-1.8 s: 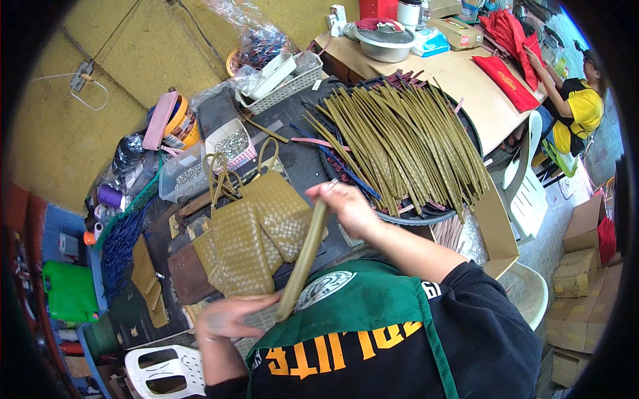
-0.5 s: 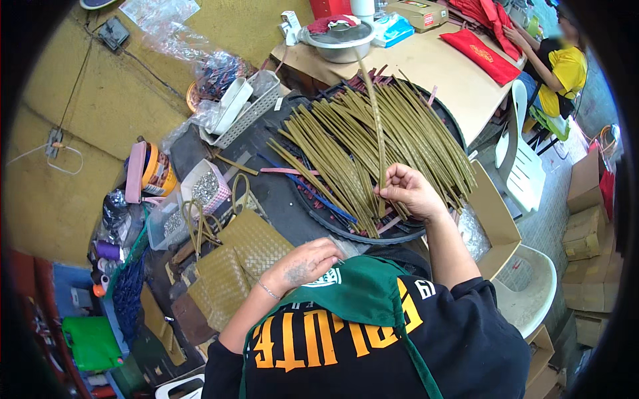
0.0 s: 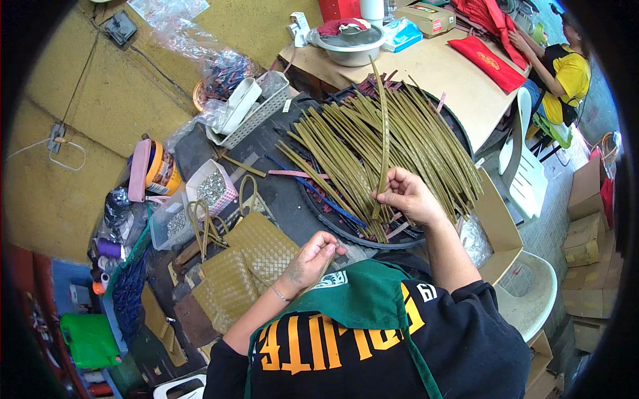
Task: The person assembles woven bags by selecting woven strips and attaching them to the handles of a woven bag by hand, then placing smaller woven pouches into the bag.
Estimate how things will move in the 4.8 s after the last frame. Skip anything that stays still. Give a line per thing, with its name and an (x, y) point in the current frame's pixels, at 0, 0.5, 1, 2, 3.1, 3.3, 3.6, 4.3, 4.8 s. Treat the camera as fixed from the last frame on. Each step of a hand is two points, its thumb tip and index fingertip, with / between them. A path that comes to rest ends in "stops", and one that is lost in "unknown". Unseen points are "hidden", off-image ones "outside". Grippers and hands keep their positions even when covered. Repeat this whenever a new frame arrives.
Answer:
olive woven zip pouch: hidden hidden hidden (323, 270) (316, 275) (325, 261) (322, 265) (316, 276) (312, 284)
olive woven strap: (385, 135) (377, 180) (397, 162) (396, 165) (370, 177) (376, 174) (374, 176) (370, 185) (372, 187)
left hand: (334, 247)/(339, 245) (347, 249)/(351, 253) (335, 253)/(341, 266) (315, 254)/(322, 243) (332, 243)/(339, 235) (336, 257)/(340, 249) (334, 254)/(336, 248) (334, 246)/(334, 245) (334, 245)/(335, 242)
right hand: (378, 195)/(381, 185) (374, 166)/(368, 168) (429, 100)/(424, 109) (436, 118)/(434, 99) (349, 204)/(345, 204) (355, 203)/(351, 204) (355, 208)/(352, 209) (354, 212)/(352, 212) (346, 225)/(348, 212)

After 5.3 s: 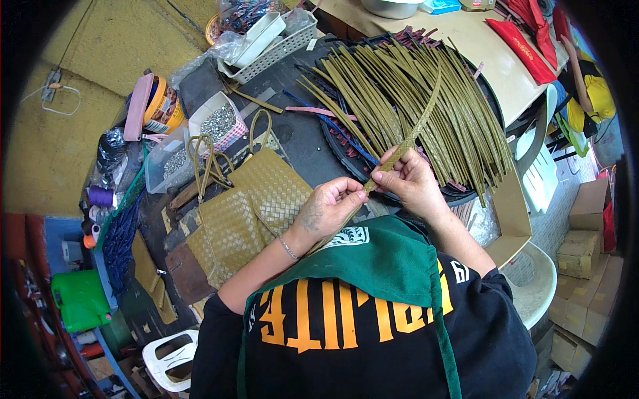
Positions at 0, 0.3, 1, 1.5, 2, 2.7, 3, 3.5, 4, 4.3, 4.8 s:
olive woven zip pouch: (324, 240) (306, 258) (252, 308) (236, 305) (248, 307) (276, 294) (276, 300) (279, 304) hidden hidden hidden
olive woven strap: (414, 135) (411, 130) (263, 191) (216, 203) (233, 200) (316, 162) (310, 166) (329, 165) (380, 190) (427, 177) (456, 243)
left hand: (362, 194)/(364, 195) (364, 191)/(366, 192) (263, 233)/(271, 231) (227, 243)/(237, 242) (235, 236)/(247, 236) (297, 215)/(291, 210) (296, 224)/(290, 219) (307, 237)/(297, 232) (349, 297)/(338, 291) (331, 285)/(320, 277) (312, 267)/(305, 260)
right hand: (376, 174)/(382, 158) (377, 175)/(382, 156) (235, 114)/(237, 111) (240, 114)/(244, 110) (237, 103)/(240, 100) (313, 219)/(310, 211) (311, 226)/(309, 220) (313, 225)/(317, 212) (349, 113)/(350, 99) (351, 122)/(344, 116) (337, 249)/(342, 231)

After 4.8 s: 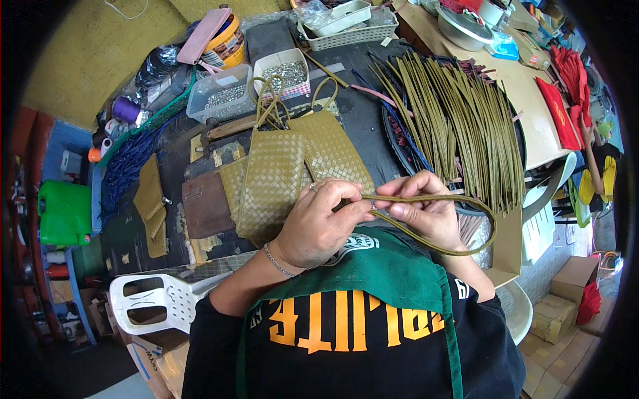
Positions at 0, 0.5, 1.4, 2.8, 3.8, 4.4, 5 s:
olive woven strap: (491, 221) (490, 237) (483, 265) hidden (216, 223) (248, 281) (243, 277)
left hand: (365, 218)/(365, 208) (362, 224)/(360, 211) (367, 222)/(365, 210) (185, 260)/(184, 256) (189, 233)/(184, 224) (203, 252)/(201, 245) (202, 251)/(201, 241)
right hand: (397, 204)/(405, 191) (387, 214)/(397, 203) (381, 232)/(392, 212) (247, 89)/(250, 84) (184, 182)/(185, 181) (206, 243)/(201, 240) (204, 243)/(199, 237)

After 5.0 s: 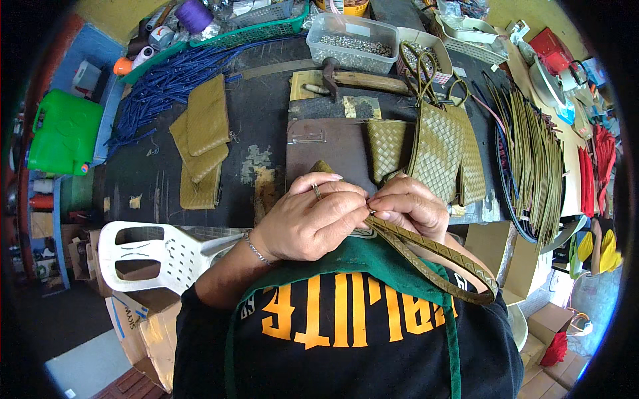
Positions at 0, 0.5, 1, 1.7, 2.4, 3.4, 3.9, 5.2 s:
olive woven zip pouch: (321, 170) (320, 170) (321, 170) hidden hidden (307, 236) (534, 192) (485, 168)
olive woven strap: (459, 269) (459, 275) (458, 280) (455, 114) (459, 120) (414, 106) hidden (445, 87)
olive woven zip pouch: (208, 115) (208, 115) (208, 115) (208, 115) (208, 115) (208, 115) (201, 114) (320, 229)
left hand: (354, 225)/(366, 213) (352, 227)/(364, 215) (354, 226)/(362, 214) (367, 213)/(360, 154) (373, 205)/(370, 162) (371, 170)/(370, 170) (218, 104)/(206, 107) (300, 206)/(346, 151)
right hand: (375, 216)/(375, 208) (376, 219)/(375, 210) (376, 226)/(374, 215) (360, 191)/(363, 180) (364, 188)/(366, 175) (376, 164)/(371, 156) (578, 122)/(570, 115) (315, 214)/(342, 196)

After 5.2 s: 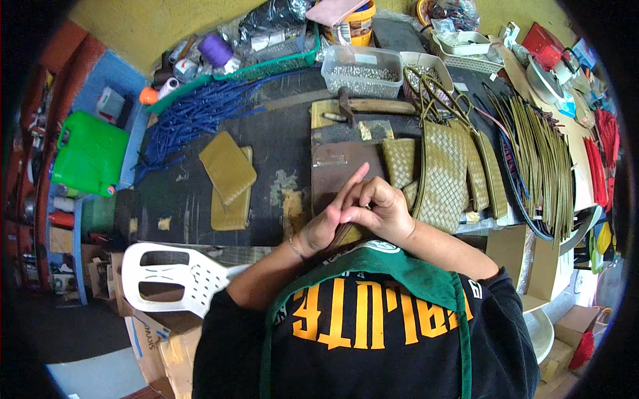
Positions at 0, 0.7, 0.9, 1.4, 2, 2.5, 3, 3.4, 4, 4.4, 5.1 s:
olive woven zip pouch: (345, 235) (370, 216) (386, 215) (432, 245) (478, 250) (509, 253) (507, 237) (517, 235) (508, 247) (504, 249) (518, 244)
olive woven strap: hidden hidden hidden hidden hidden hidden (529, 185) (537, 161) (543, 171) (547, 170) (556, 193)
left hand: (328, 209)/(364, 166) (388, 238)/(373, 203) (385, 227)/(379, 200) (428, 213)/(426, 223) (468, 231)/(458, 237) (510, 233)/(505, 237) (509, 217)/(510, 213) (512, 205)/(511, 209) (505, 220)/(501, 234) (500, 221)/(496, 237) (500, 216)/(513, 211)
right hand: (341, 221)/(363, 205) (387, 216)/(405, 209) (403, 204)/(415, 223) (432, 220)/(425, 206) (469, 225)/(467, 222) (510, 203)/(509, 184) (531, 177)/(529, 178) (530, 182)/(530, 181) (548, 159)/(546, 154) (555, 156)/(554, 149) (566, 174)/(560, 161)

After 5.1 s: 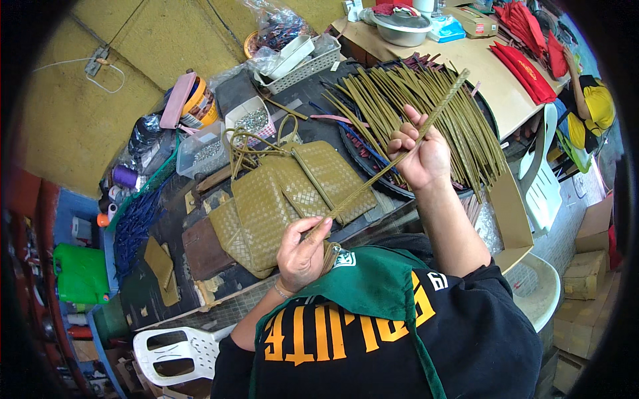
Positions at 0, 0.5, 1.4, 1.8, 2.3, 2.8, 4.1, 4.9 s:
olive woven zip pouch: (330, 256) (329, 257) (311, 269) (307, 278) (310, 285) (274, 289) (234, 307) hidden
olive woven strap: (404, 153) (382, 148) (368, 166) (365, 177) (362, 181) (271, 179) (192, 218) (194, 210)
left hand: (323, 228)/(326, 218) (323, 228)/(328, 215) (325, 240)/(332, 230) (329, 232)/(332, 230) (331, 236)/(331, 234) (275, 254)/(277, 255) (216, 257)/(218, 256) (222, 253)/(217, 249)
right hand: (419, 115)/(405, 106) (409, 106)/(397, 105) (358, 182)/(356, 174) (353, 196)/(352, 179) (342, 216)/(345, 190) (267, 196)/(260, 173) (238, 142)/(236, 140) (225, 246)/(220, 241)

